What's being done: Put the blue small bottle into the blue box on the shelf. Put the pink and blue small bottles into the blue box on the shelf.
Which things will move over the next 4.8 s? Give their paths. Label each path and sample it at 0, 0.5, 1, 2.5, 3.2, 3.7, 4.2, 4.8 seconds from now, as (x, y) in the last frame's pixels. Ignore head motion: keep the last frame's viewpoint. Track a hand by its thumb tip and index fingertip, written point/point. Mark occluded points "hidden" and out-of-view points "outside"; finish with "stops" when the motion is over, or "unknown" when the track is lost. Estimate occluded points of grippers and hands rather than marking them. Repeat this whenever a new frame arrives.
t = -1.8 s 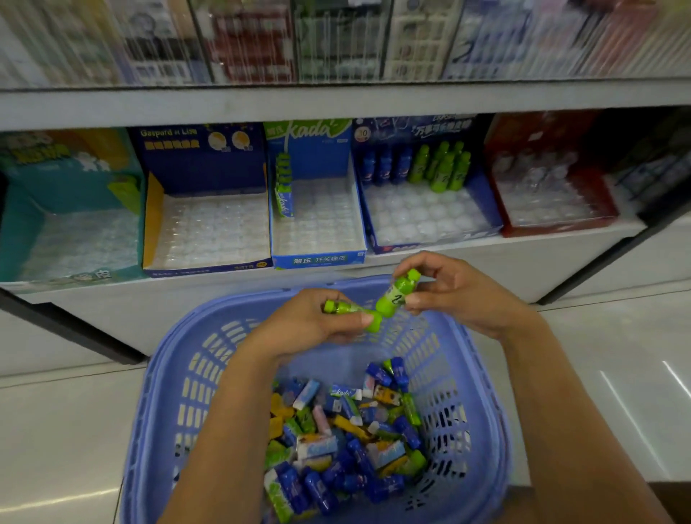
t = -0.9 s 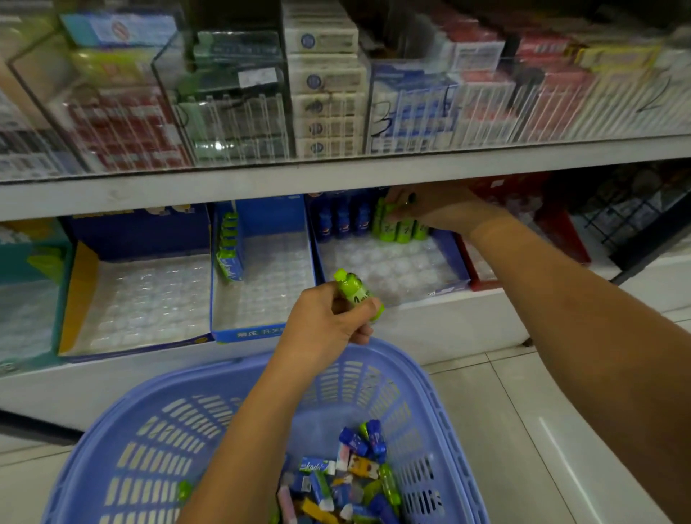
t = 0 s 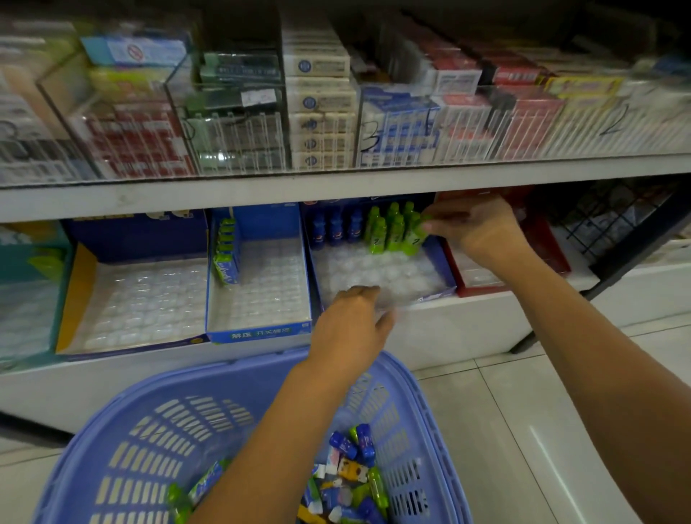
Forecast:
pink and blue stick eraser: hidden hidden hidden outside (174, 298) (84, 236) (138, 254) (263, 227)
blue milk-carton eraser: hidden hidden hidden hidden (120, 367) (13, 374) (91, 368) (103, 351)
left hand: (394, 303)/(378, 278) (369, 319)/(372, 281) (364, 313)/(373, 286) (240, 493)/(231, 504) (129, 368)/(123, 381) (15, 354)/(15, 350) (86, 354)/(82, 345) (100, 337)/(110, 336)
right hand: (421, 227)/(422, 213) (420, 232)/(421, 219) (418, 237)/(421, 222) outside (188, 301)/(180, 284) (67, 217)/(82, 222) (142, 241)/(139, 242) (277, 220)/(277, 211)

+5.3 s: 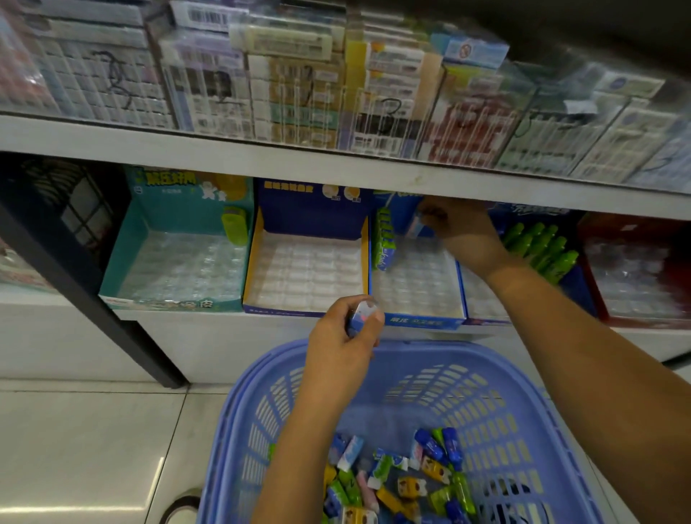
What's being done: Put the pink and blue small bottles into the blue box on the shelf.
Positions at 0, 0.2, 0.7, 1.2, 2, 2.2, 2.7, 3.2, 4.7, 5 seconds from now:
blue milk-carton eraser: (362, 318) (366, 316) (362, 308) (348, 224) (349, 234) stops
yellow flat eraser case: hidden hidden hidden hidden hidden hidden (388, 494) (394, 417) (211, 227) (211, 227)
yellow and white milk-carton eraser: hidden hidden hidden hidden hidden hidden hidden (351, 405) (178, 294) (172, 291)
left hand: (377, 312)/(379, 300) (373, 315)/(379, 292) (380, 310)/(368, 289) (312, 323)/(295, 282) (312, 323)/(305, 288) (353, 381)/(351, 392) (363, 518)/(358, 509) (367, 412)/(360, 421) (185, 283)/(194, 289) (180, 286)/(189, 275)
right hand: (426, 215)/(419, 215) (422, 217)/(417, 211) (369, 306)/(366, 288) (354, 213)/(349, 206) (357, 221)/(358, 213) (369, 352)/(381, 355) (389, 514)/(410, 506) (392, 436)/(384, 394) (196, 217)/(191, 208) (206, 227)/(191, 196)

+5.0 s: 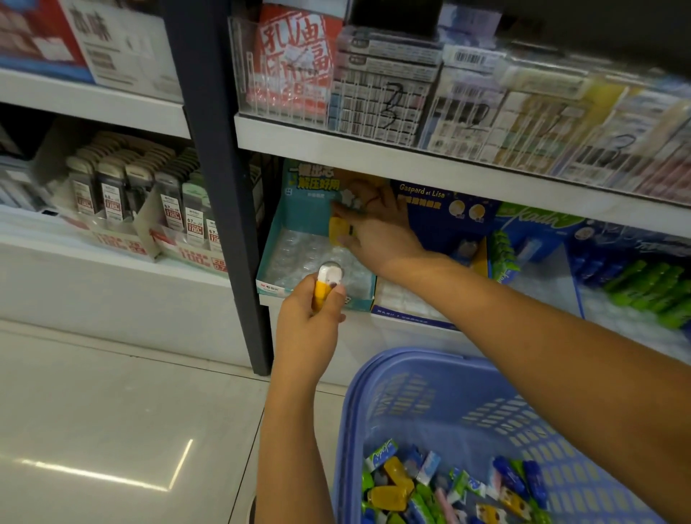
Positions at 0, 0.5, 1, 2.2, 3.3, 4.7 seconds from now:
yellow and white milk-carton eraser: (326, 284) (471, 292) (425, 228) (396, 238) stops
green Kada stick eraser: hidden hidden hidden hidden (532, 416) (508, 285)
pink and blue stick eraser: hidden hidden hidden hidden (484, 427) (548, 318)
left hand: (337, 280)/(345, 272) (468, 308)/(454, 284) (464, 337)/(452, 302) (444, 440)/(441, 453) (487, 435)/(490, 444) (549, 334)/(539, 298)
right hand: (341, 230)/(331, 201) (488, 290)/(490, 272) (435, 219)/(433, 219) (490, 453)/(476, 437) (538, 428)/(522, 416) (557, 308)/(554, 302)

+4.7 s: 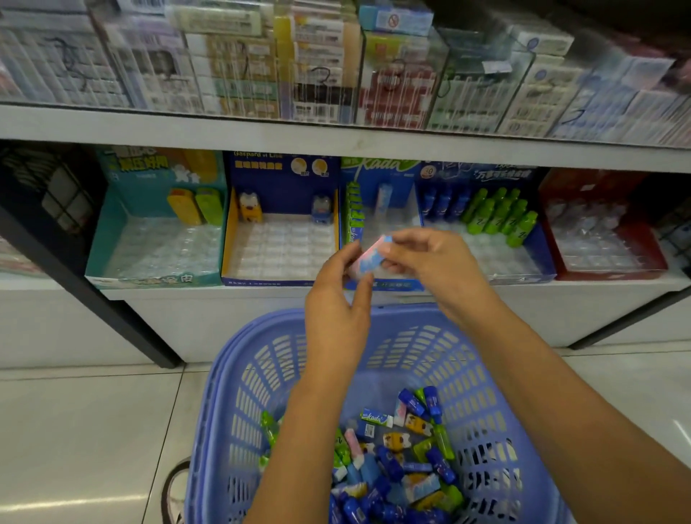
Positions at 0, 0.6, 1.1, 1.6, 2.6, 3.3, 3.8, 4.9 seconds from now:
pink and blue stick eraser: (370, 257) (389, 194) (384, 205) stops
blue Pepsi-bottle eraser: hidden hidden hidden hidden (414, 398) (481, 340) (471, 292) (431, 214)
blue Pepsi-bottle eraser: hidden hidden hidden hidden (387, 408) (443, 332) (439, 307) (399, 287)
left hand: (370, 272)/(360, 240) (392, 296)/(383, 256) (390, 298)/(380, 256) (366, 397)/(363, 394) (400, 388)/(406, 405) (470, 335)/(467, 330) (467, 312)/(466, 283) (389, 279)/(419, 282)
right hand: (380, 246)/(380, 241) (398, 182)/(397, 177) (392, 196)/(395, 202) (406, 374)/(412, 378) (403, 408)/(391, 391) (480, 350)/(482, 329) (482, 288)/(484, 282) (432, 204)/(432, 193)

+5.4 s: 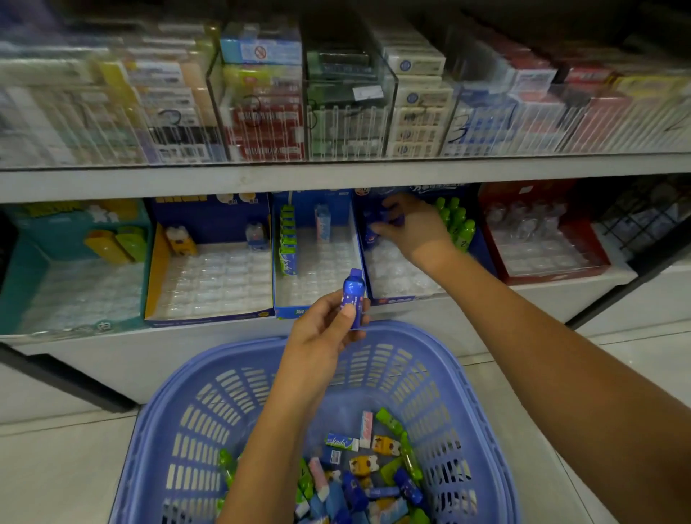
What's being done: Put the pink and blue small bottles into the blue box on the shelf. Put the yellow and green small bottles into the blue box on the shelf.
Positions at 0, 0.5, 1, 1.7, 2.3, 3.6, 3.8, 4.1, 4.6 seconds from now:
blue Pepsi-bottle eraser: (353, 297) (372, 273) (387, 230) stops
green flat eraser case: hidden hidden hidden hidden hidden (355, 396) (358, 401) (303, 339) (130, 244)
yellow flat eraser case: hidden hidden hidden hidden hidden (279, 445) (295, 412) (224, 351) (71, 309)
left hand: (350, 306)/(362, 293) (374, 299)/(360, 264) (356, 321)/(347, 283) (308, 497)/(320, 489) (281, 474)/(295, 474) (271, 446)/(268, 448) (303, 427)/(299, 437) (230, 342)/(243, 363) (66, 304)/(86, 323)
right hand: (376, 226)/(385, 209) (379, 266)/(378, 250) (386, 231)/(384, 212) (376, 441)/(375, 447) (392, 463)/(388, 460) (361, 385)/(357, 383) (353, 381)/(346, 378) (301, 342)/(305, 325) (120, 236)/(132, 209)

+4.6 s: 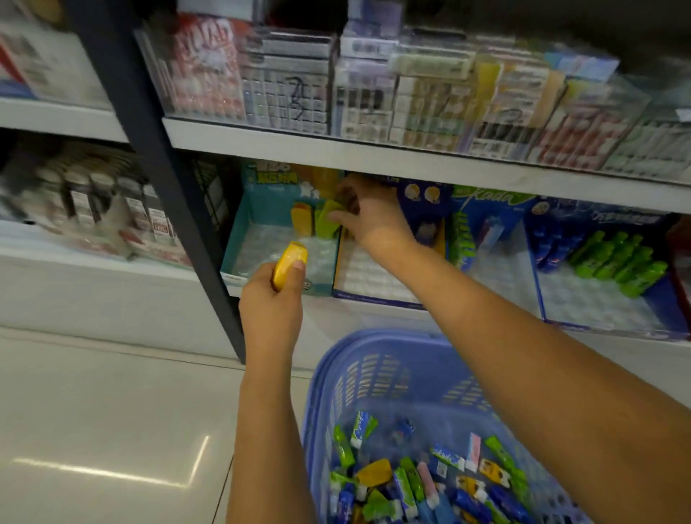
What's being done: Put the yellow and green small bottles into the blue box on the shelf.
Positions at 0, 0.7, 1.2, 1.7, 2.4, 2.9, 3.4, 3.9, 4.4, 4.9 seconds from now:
green flat eraser case: (329, 219) (319, 231) stops
yellow flat eraser case: (289, 265) (292, 265) (284, 261) (299, 225) stops
green Kada stick eraser: hidden hidden hidden hidden hidden hidden (449, 445) (491, 354) (468, 263) (472, 275)
green Kada stick eraser: (361, 428) (361, 428) (361, 428) (361, 428) (361, 428) (367, 423) (373, 418) (458, 355) (431, 324) (444, 310)
left hand: (294, 259)/(295, 279) (303, 261)/(299, 272) (292, 265)/(285, 257) (310, 292)/(304, 266) (364, 329)/(364, 345) (363, 420)/(356, 410) (368, 424)/(358, 424) (461, 348)/(476, 351) (436, 332)/(442, 326) (447, 318)/(442, 306)
right hand: (329, 211)/(337, 190) (316, 215)/(323, 215) (283, 271)/(266, 254) (298, 221)/(297, 208) (394, 352)/(387, 346) (399, 473)/(406, 476) (462, 441)/(452, 424) (501, 360)/(501, 342) (471, 257)/(478, 248) (475, 265)/(475, 274)

